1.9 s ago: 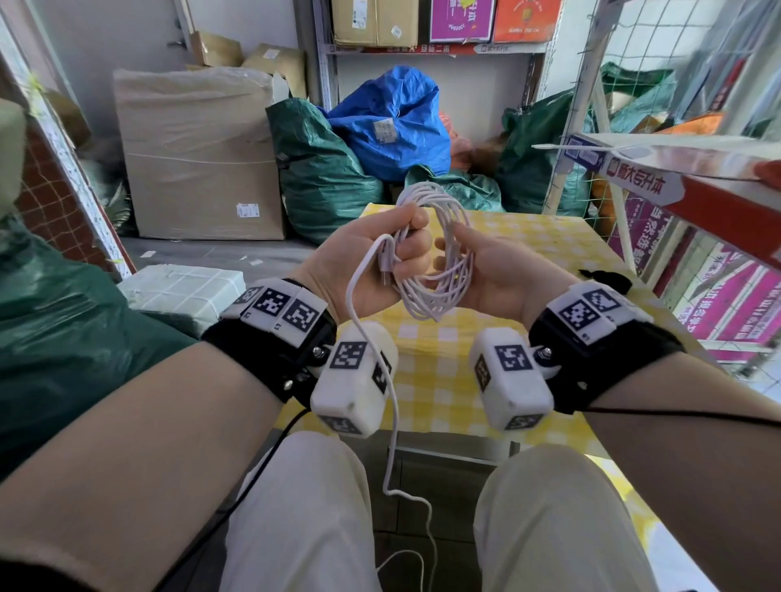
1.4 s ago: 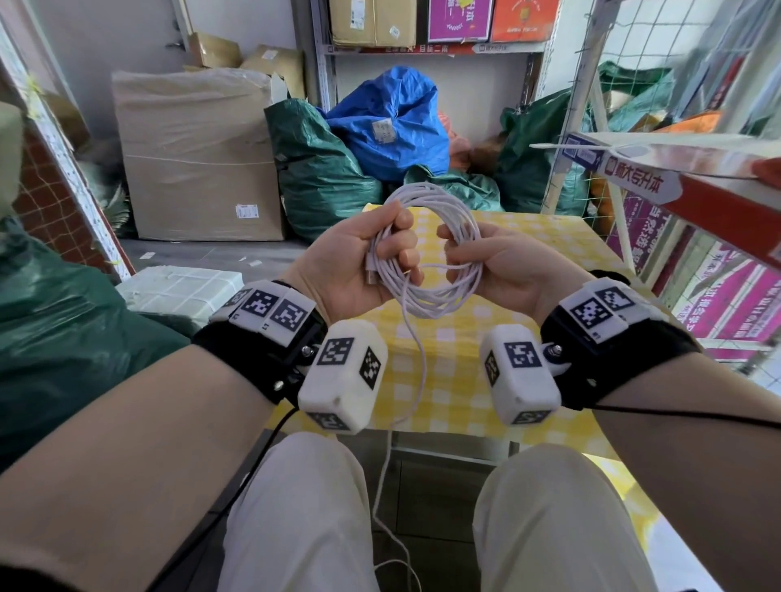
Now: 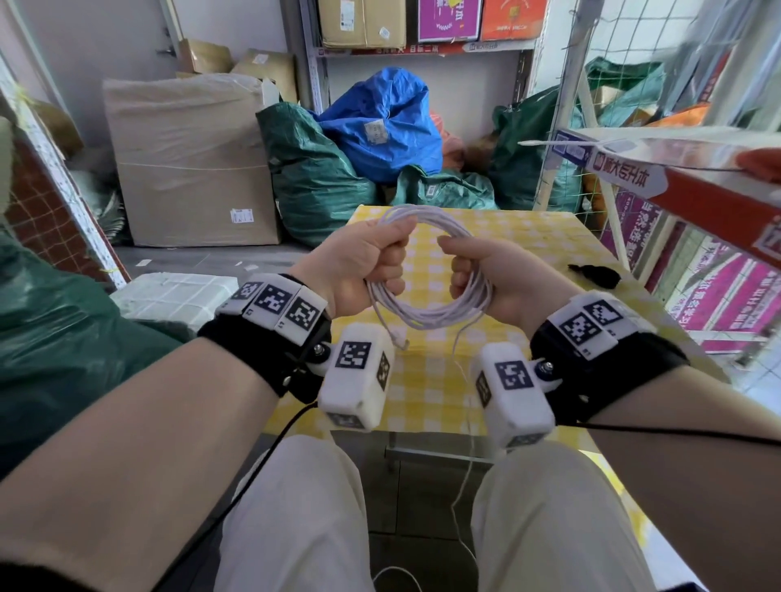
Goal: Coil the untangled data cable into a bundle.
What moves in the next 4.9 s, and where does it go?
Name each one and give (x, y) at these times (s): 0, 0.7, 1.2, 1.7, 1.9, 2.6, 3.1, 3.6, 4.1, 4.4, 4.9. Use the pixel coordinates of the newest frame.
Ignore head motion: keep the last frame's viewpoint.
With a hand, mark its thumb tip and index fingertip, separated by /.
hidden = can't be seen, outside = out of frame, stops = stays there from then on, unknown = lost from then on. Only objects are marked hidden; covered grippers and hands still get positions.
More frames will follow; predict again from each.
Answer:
white data cable: (428, 269) (424, 273) (415, 237) (408, 236) (404, 234) (422, 297) (413, 318) (410, 299) (418, 307) stops
left hand: (412, 221)/(397, 240) (416, 234)/(408, 236) (396, 204)/(383, 212) (387, 206)/(374, 216) (381, 206)/(371, 216) (392, 281)/(394, 235) (406, 278)/(399, 286) (402, 260)/(397, 285) (402, 281)/(404, 251) (397, 270)/(393, 263) (391, 262)/(404, 254)
right hand: (438, 245)/(444, 248) (430, 257)/(436, 259) (419, 236)/(409, 292) (419, 225)/(400, 273) (417, 228)/(410, 250) (416, 271)/(426, 277) (416, 285)/(419, 251) (398, 258)/(420, 265) (415, 278)/(422, 286) (412, 281)/(416, 279) (407, 270)/(407, 256)

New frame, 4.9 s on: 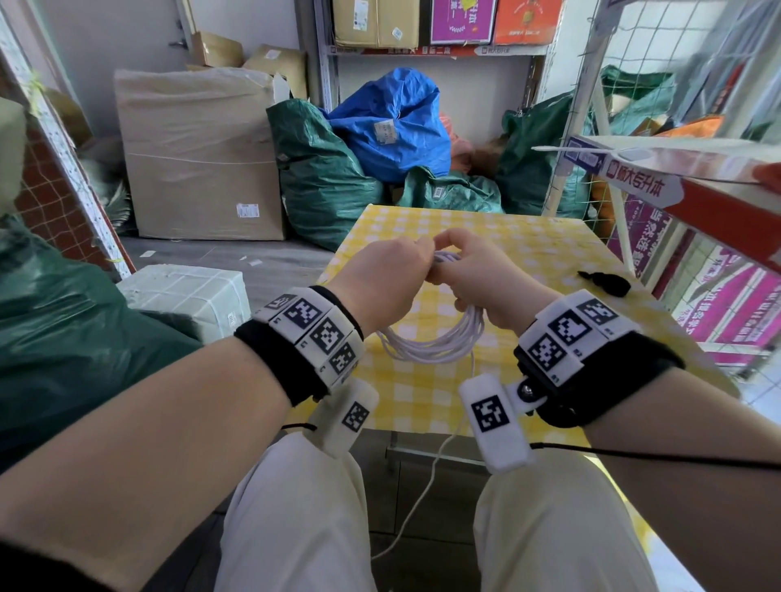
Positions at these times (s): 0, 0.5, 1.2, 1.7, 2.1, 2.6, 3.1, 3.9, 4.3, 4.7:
white data cable: (431, 314) (434, 312) (436, 315) (431, 266) (437, 314) (441, 289) (438, 287) (431, 281) (437, 323) (435, 316)
left hand: (407, 262)/(420, 255) (427, 254)/(426, 247) (426, 266)/(434, 240) (413, 229)/(401, 236) (451, 300)/(445, 288) (444, 250)/(438, 263) (435, 223)/(414, 252) (425, 217)/(407, 249) (449, 278)/(433, 294) (440, 262)/(437, 280)
right hand: (424, 270)/(424, 256) (424, 265)/(427, 250) (431, 264)/(434, 240) (440, 249)/(449, 257) (438, 270)/(433, 254) (456, 256)/(454, 270) (447, 261)/(465, 270) (436, 265)/(462, 274) (424, 289)/(440, 294) (433, 286)/(443, 283)

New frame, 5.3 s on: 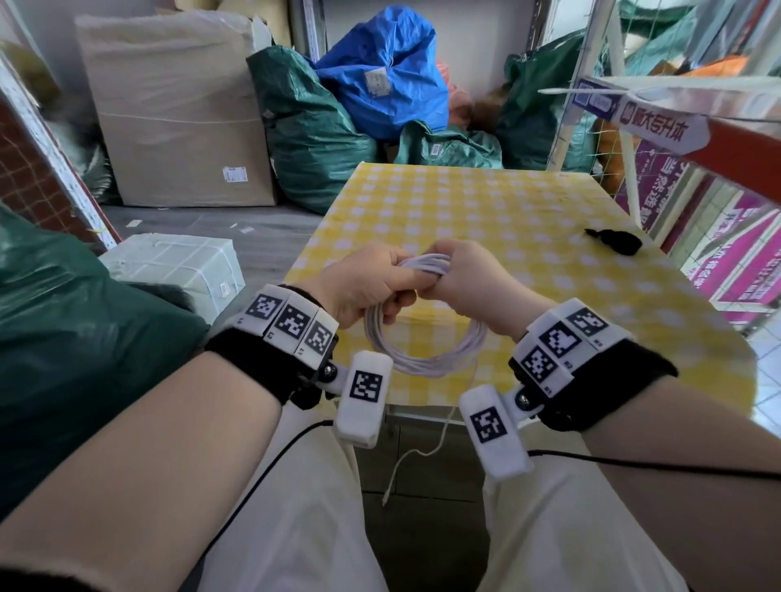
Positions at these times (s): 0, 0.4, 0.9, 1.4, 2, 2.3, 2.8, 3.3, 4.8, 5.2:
white data cable: (426, 316) (422, 275) (426, 305) (431, 300) (425, 287) (434, 295) (436, 296) (429, 271) (422, 305) (419, 284)
left hand: (438, 275)/(433, 283) (417, 244)/(406, 247) (414, 285)/(426, 271) (416, 284)/(418, 273) (426, 249)/(415, 252) (428, 269)/(421, 253) (428, 269)/(428, 241) (409, 240)/(412, 241) (411, 289)/(416, 275) (400, 266)/(391, 255)
right hand: (417, 287)/(419, 273) (431, 250)/(438, 253) (419, 270)/(431, 268) (422, 253)/(428, 256) (429, 244)/(426, 248) (430, 247)/(436, 263) (432, 254)/(439, 265) (447, 238)/(446, 250) (418, 262)/(429, 273) (420, 258)/(426, 263)

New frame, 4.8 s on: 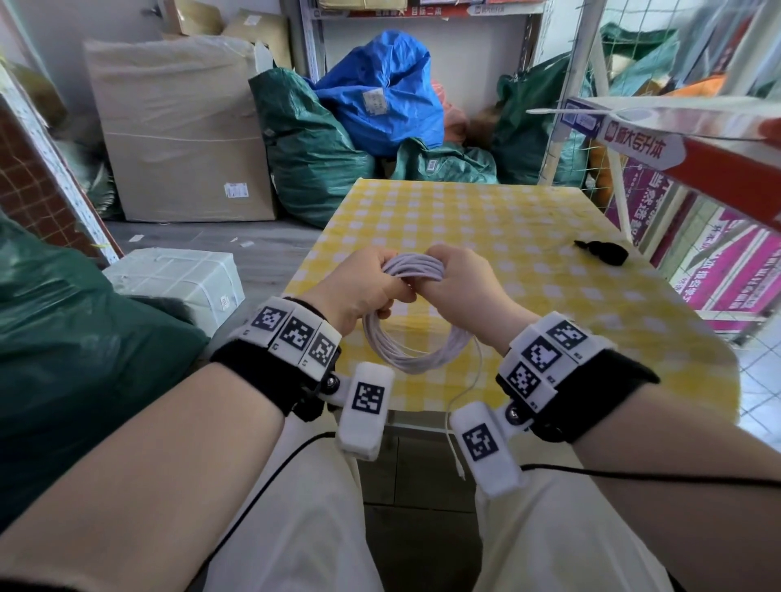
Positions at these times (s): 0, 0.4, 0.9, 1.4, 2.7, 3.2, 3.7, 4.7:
white data cable: (416, 314) (413, 294) (412, 300) (408, 291) (419, 235) (426, 251) (428, 271) (429, 247)
left hand: (405, 298)/(410, 285) (395, 277)/(387, 267) (398, 277)/(394, 268) (390, 274)/(384, 265) (402, 234)/(433, 264) (418, 272)/(403, 293) (386, 264)/(385, 269) (409, 234)/(433, 242)
right hand: (411, 273)/(422, 283) (413, 269)/(419, 274) (422, 264)/(427, 276) (418, 259)/(423, 272) (442, 209)/(446, 221) (439, 218)/(449, 231) (411, 251)/(423, 258) (405, 286)/(449, 288)

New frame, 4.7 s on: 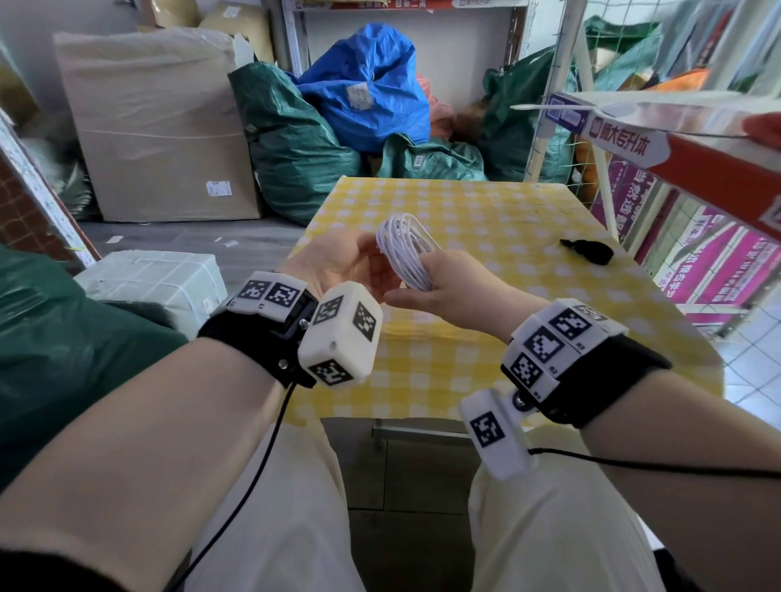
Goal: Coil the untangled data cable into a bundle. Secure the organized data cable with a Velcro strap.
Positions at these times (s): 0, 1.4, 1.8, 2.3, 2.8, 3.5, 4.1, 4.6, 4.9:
white data cable: (408, 253) (486, 247) (475, 247) (479, 249) (485, 250) (427, 228) (412, 231) (419, 238) (421, 239)
black Velcro strap: hidden (571, 248) (570, 246) (564, 242) (559, 248) (465, 243) (435, 242) (457, 249) (440, 223)
left hand: (387, 239)/(412, 248) (467, 215)/(471, 228) (457, 215)/(461, 227) (460, 216)/(466, 228) (466, 216)/(473, 228) (434, 209)/(440, 219) (423, 237)/(422, 236) (434, 258)/(436, 245) (438, 249)/(429, 262)
right hand: (384, 295)/(429, 296) (584, 259)/(577, 251) (571, 254)/(562, 251) (566, 258)/(565, 243) (575, 255)/(563, 258) (467, 232)/(467, 246) (421, 266)/(421, 234) (442, 247)/(456, 217) (442, 256)/(425, 202)

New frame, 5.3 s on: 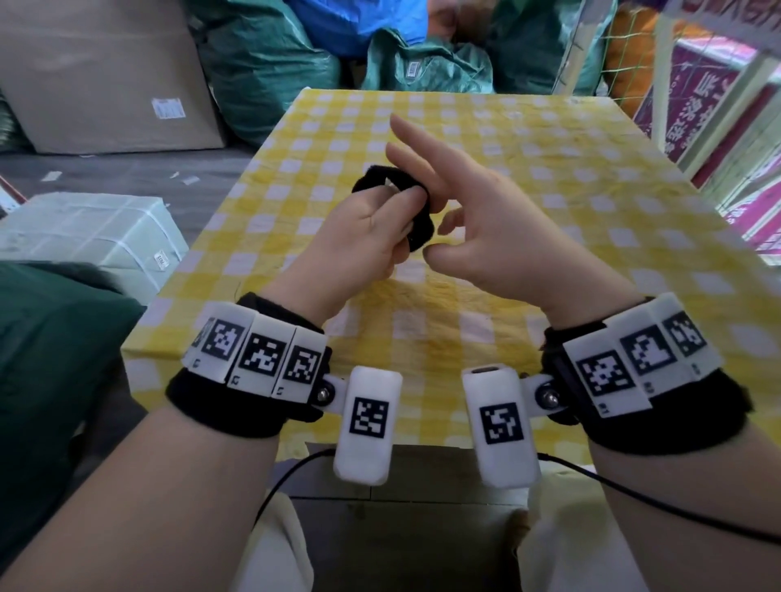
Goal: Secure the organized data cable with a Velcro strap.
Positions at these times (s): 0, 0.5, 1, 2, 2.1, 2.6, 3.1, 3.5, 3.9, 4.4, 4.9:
white data cable: (421, 212) (437, 228) (418, 251) (414, 246) (413, 247) (413, 248) (424, 249) (428, 247) (415, 242) (409, 253) (400, 257)
black Velcro strap: (405, 193) (419, 230) (418, 192) (416, 161) (423, 157) (422, 172) (435, 168) (453, 179) (466, 194) (446, 224) (440, 179)
left hand: (421, 192)/(430, 234) (420, 203)/(422, 250) (416, 189)/(427, 227) (381, 188)/(388, 151) (376, 201)/(384, 149) (384, 162)/(393, 158) (411, 165)/(420, 176) (412, 176)/(424, 200) (407, 189)/(410, 159) (391, 174)/(396, 179) (393, 170)/(399, 187)
right hand: (434, 253)/(393, 119) (403, 257)/(418, 204) (402, 236)/(401, 166) (398, 188)/(409, 120) (397, 190)/(415, 116) (398, 197)/(422, 116) (436, 156)/(465, 117) (454, 158)/(481, 127) (488, 153)/(472, 133) (457, 175)/(432, 161) (405, 248)/(412, 205)

